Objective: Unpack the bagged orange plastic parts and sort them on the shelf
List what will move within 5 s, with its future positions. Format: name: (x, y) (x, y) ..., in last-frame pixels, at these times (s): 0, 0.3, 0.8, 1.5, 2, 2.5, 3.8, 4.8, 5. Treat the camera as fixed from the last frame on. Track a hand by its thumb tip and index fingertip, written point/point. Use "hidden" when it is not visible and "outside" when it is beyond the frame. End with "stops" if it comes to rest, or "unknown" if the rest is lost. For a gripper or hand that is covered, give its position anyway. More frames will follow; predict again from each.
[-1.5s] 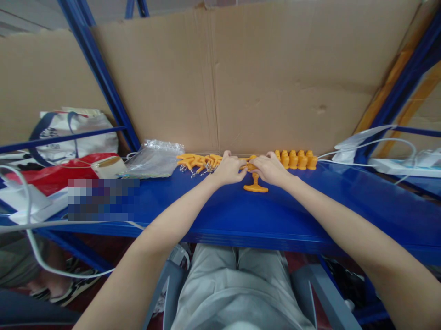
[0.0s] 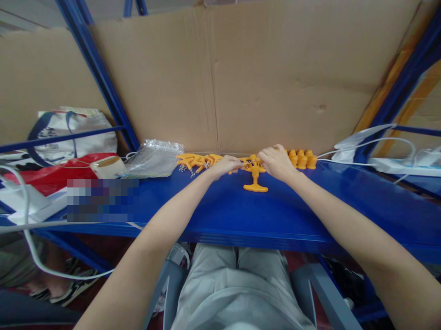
orange T-handle corkscrew: (235, 170) (228, 167) (228, 167) (228, 167) (227, 158) (224, 160) (220, 155) hidden hidden
orange bell-shaped corkscrew sheath: (261, 161) (293, 148) (292, 159) (291, 173) (276, 166) (275, 166) hidden hidden hidden
orange T-handle corkscrew: (256, 188) (256, 188) (256, 188) (256, 188) (256, 188) (256, 188) (237, 171) (242, 168) (242, 168)
left hand: (244, 164)/(242, 170) (234, 161)/(234, 166) (236, 162)/(235, 168) (236, 163)/(233, 168) (229, 159)/(232, 159) (223, 172)/(231, 174) (227, 165)/(229, 164) (243, 163)/(246, 161) (244, 166)/(244, 168)
right hand: (263, 159)/(258, 160) (290, 151)/(294, 149) unknown

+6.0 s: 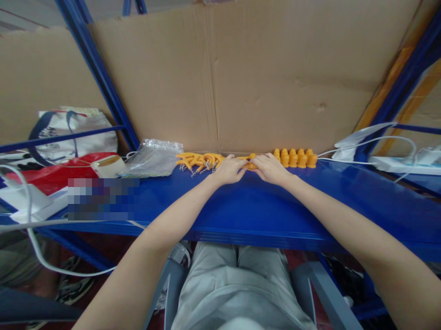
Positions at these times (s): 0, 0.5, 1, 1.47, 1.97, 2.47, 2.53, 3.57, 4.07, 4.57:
orange T-handle corkscrew: (243, 167) (243, 167) (242, 166) (241, 166) (232, 165) stops
orange bell-shaped corkscrew sheath: (253, 167) (252, 168) (253, 166) (253, 167) (286, 166) stops
left hand: (245, 168)/(246, 169) (245, 168)/(245, 170) (245, 168)/(245, 169) (243, 167)/(242, 168) (232, 163)/(229, 164) (232, 164)/(230, 164) (232, 163)/(231, 163) (220, 168)/(228, 169) (226, 167)/(229, 168) (225, 168)/(227, 167)
right hand: (252, 168)/(248, 165) (249, 171)/(247, 167) (250, 168)/(248, 164) (252, 169)/(250, 165) (285, 161)/(287, 157) unknown

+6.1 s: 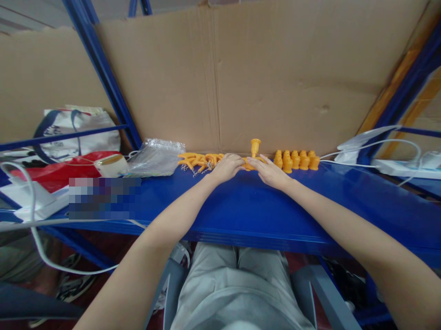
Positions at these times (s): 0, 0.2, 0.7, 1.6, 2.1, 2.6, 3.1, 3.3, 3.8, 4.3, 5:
orange T-handle corkscrew: (250, 167) (253, 168) (256, 172) (243, 164) (240, 160) (237, 158) (237, 157) (239, 157) stops
orange bell-shaped corkscrew sheath: (255, 147) (257, 147) (263, 151) (259, 162) (256, 163) (255, 162) (255, 162) (255, 162) (254, 159) (257, 158) (258, 157)
left hand: (245, 167)/(244, 167) (247, 168)/(246, 169) (247, 169)/(250, 170) (245, 167)/(245, 157) (240, 164)/(241, 160) (239, 164)/(239, 160) (238, 163)/(240, 158) (238, 162)/(240, 157) (240, 163)/(242, 159) stops
right hand: (260, 171)/(242, 161) (262, 168)/(246, 160) (263, 163)/(253, 161) (257, 165)/(254, 159) (254, 166)/(251, 161) (256, 162)/(252, 160) (254, 164)/(250, 160) (254, 164)/(251, 160) (260, 158)/(254, 158) (262, 156)/(257, 157) (263, 156)/(258, 157)

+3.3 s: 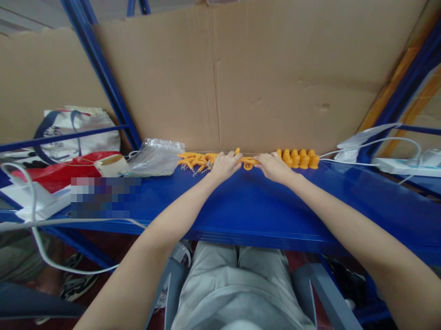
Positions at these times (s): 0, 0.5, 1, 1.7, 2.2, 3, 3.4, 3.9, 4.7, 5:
orange T-handle corkscrew: (238, 157) (238, 160) (240, 161) (240, 160) (238, 159) (219, 150) (221, 149) (223, 156) stops
orange bell-shaped corkscrew sheath: (255, 161) (254, 158) (257, 158) (258, 157) (256, 159) (302, 166) (298, 167) stops
left hand: (238, 162)/(240, 157) (240, 162)/(242, 159) (245, 164)/(244, 160) (243, 162)/(243, 158) (239, 162)/(240, 159) (218, 156)/(224, 153) (219, 157)/(226, 153) (222, 164)/(230, 158) (231, 166)/(233, 159) (232, 168)/(235, 162)
right hand: (254, 164)/(251, 159) (259, 157)/(254, 158) (261, 155)/(257, 157) (263, 155)/(258, 157) (257, 162)/(254, 157) (298, 154)/(299, 154) (299, 163)/(300, 158) (297, 163)/(299, 158) (263, 165)/(263, 161) (263, 168)/(264, 163)

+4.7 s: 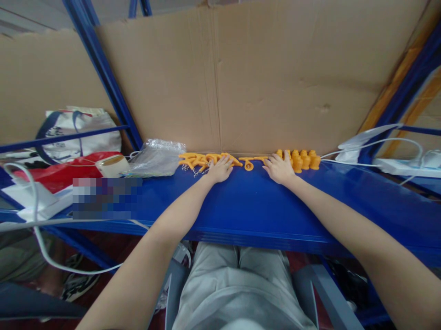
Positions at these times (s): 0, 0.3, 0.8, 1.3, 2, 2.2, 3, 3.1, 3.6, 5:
orange T-handle corkscrew: (261, 159) (262, 159) (264, 158) (250, 156) (246, 162) (247, 163) (245, 164) (245, 164) (245, 164) (225, 153)
orange bell-shaped corkscrew sheath: (268, 164) (267, 164) (266, 165) (260, 159) (255, 162) (256, 164) (256, 164) (256, 164) (256, 163) hidden
left hand: (231, 167)/(233, 160) (233, 169)/(235, 162) (234, 170)/(237, 164) (243, 162)/(252, 153) (247, 164)/(246, 165) (248, 165)/(247, 165) (249, 166)/(248, 166) (248, 166)/(247, 167) (248, 166)/(248, 165) (227, 155)/(229, 155)
right hand: (264, 165)/(263, 162) (264, 168)/(265, 163) (265, 168)/(265, 164) (263, 162)/(256, 159) (255, 166)/(251, 159) (255, 165)/(250, 162) (255, 164)/(252, 162) (253, 166)/(251, 162) (257, 163)/(254, 163) unknown

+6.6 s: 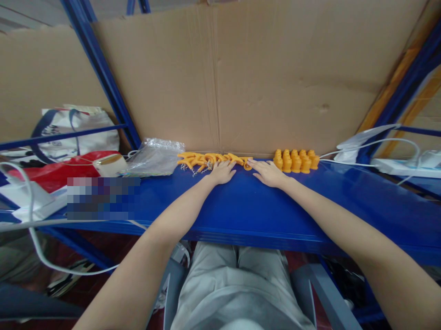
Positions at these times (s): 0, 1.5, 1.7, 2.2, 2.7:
orange corkscrew with sheath: (247, 165) (256, 153) (253, 155) (251, 161) (251, 164)
left hand: (235, 170)/(236, 163) (233, 164)/(236, 157) (239, 159)/(245, 148) (244, 162)/(245, 163) (245, 165)/(244, 166)
right hand: (254, 172)/(245, 163) (266, 158)/(264, 150) (260, 159)/(254, 149) (253, 164)/(250, 155) (250, 166)/(249, 159)

